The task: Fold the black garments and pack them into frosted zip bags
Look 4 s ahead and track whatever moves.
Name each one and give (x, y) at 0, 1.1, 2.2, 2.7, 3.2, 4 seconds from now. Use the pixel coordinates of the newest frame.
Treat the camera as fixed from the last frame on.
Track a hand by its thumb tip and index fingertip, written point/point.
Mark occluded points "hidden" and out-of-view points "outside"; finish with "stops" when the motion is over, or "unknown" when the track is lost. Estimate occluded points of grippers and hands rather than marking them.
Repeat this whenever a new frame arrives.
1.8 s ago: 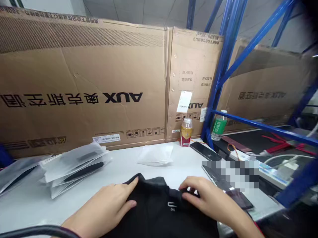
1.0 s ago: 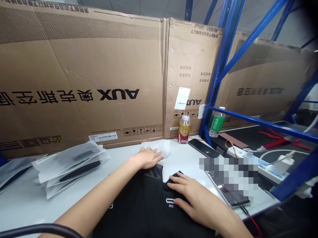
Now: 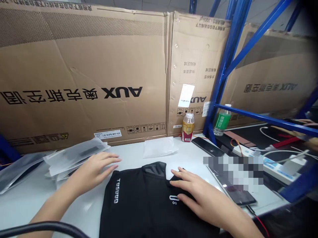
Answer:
frosted zip bag: (75, 156) (80, 149) (128, 158) (99, 153) (76, 149) (159, 175)
left hand: (116, 166)/(121, 163) (93, 156)/(97, 151) (114, 163)/(125, 151) unknown

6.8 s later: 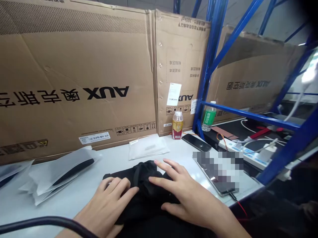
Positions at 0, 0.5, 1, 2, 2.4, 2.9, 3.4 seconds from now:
frosted zip bag: (65, 169) (65, 169) (65, 169) (65, 169) (65, 169) (79, 158) (152, 173)
black garment: (147, 198) (149, 202) (142, 207) (144, 202) stops
left hand: (115, 212)/(139, 192) (105, 222)/(120, 210) (114, 194)/(123, 184) unknown
right hand: (171, 204)/(153, 185) (187, 199)/(174, 179) (176, 184)/(172, 182) (185, 163)/(181, 162) (165, 212)/(160, 183) (174, 191)/(166, 170) (173, 172)/(160, 170)

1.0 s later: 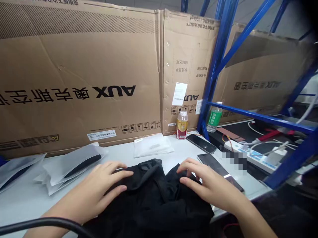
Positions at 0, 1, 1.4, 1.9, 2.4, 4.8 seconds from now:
frosted zip bag: (73, 163) (73, 163) (73, 163) (90, 152) (159, 169) (149, 144)
black garment: hidden hidden hidden hidden (155, 185) (176, 177)
right hand: (183, 181)/(179, 179) (191, 162)/(187, 160) (170, 207)/(165, 179) (180, 188)/(172, 167) (179, 170)/(166, 167) unknown

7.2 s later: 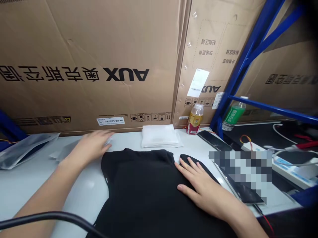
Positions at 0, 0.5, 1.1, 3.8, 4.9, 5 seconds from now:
frosted zip bag: (72, 149) (114, 154) (172, 160) (158, 135) stops
black garment with small white logo: hidden hidden (179, 169) (171, 186) (168, 197) (165, 197)
right hand: (178, 186)/(175, 164) (183, 179)/(176, 158) (203, 170)/(191, 167) (196, 173)/(197, 150) (198, 211)/(195, 200) (193, 185)/(191, 176)

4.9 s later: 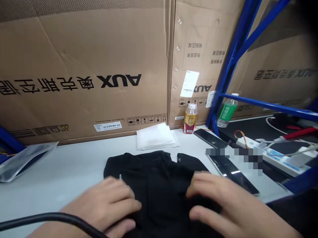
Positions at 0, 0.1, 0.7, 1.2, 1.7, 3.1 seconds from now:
black garment with small white logo: (161, 195) (160, 195) (160, 194) (163, 195) (173, 187) (155, 194)
left hand: (132, 209)/(140, 206) (132, 186)/(139, 179) unknown
right hand: (190, 205)/(187, 196) (186, 182)/(184, 174) (190, 212)/(184, 200) (179, 177)/(174, 162) (180, 164)/(175, 152) (178, 175)/(175, 177)

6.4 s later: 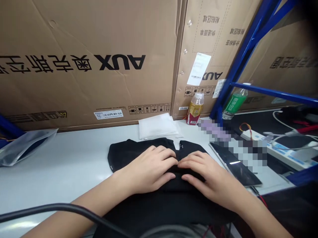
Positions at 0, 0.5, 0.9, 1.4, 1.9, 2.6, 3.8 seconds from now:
frosted zip bag: (157, 126) (157, 126) (157, 126) (157, 126) (157, 126) (155, 128) (135, 151)
black garment with small white logo: (176, 177) (183, 173) (166, 174) (164, 172) (142, 178) (162, 178) (160, 176)
left hand: (172, 177)/(177, 168) (183, 188)/(186, 172) (162, 179)/(165, 175) (150, 162)/(150, 167) (144, 150)/(148, 156) (161, 169)/(166, 152) (130, 147)/(138, 149)
right hand: (187, 177)/(181, 172) (198, 163)/(205, 165) (186, 175)/(172, 165) (181, 167)/(192, 169) (147, 180)/(145, 169) (172, 135)/(166, 131) (155, 164)/(167, 160)

